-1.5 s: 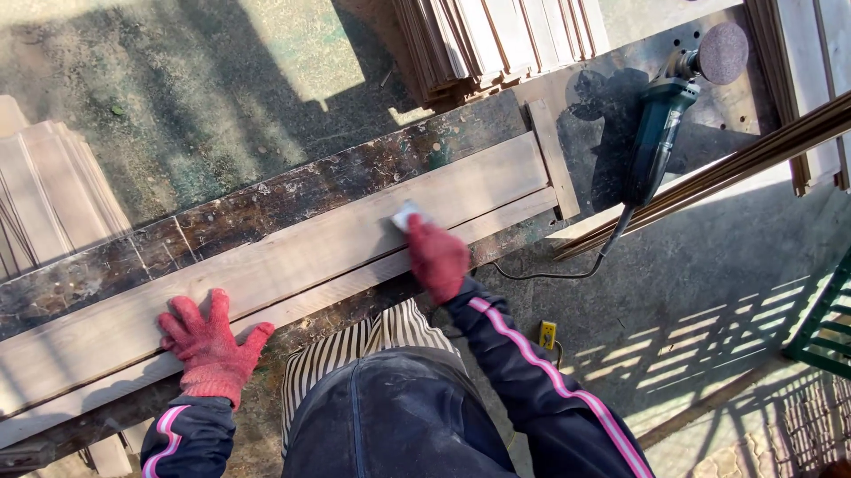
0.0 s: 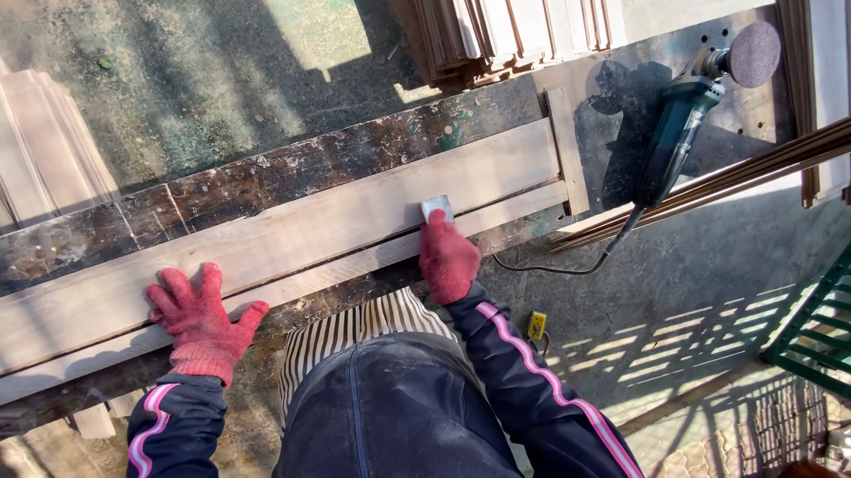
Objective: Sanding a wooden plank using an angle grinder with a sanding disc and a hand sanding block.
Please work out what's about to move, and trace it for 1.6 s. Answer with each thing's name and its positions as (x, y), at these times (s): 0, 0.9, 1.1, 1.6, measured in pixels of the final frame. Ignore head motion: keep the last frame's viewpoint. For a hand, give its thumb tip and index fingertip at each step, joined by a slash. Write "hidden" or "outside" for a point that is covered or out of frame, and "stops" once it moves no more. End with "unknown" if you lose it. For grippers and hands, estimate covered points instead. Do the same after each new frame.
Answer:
small gray-white sanding block: (436, 210) (411, 214) (513, 179) (551, 162)
right hand: (439, 225)/(447, 206) (417, 229)/(423, 212) (497, 194)/(503, 188) (531, 172)/(534, 182)

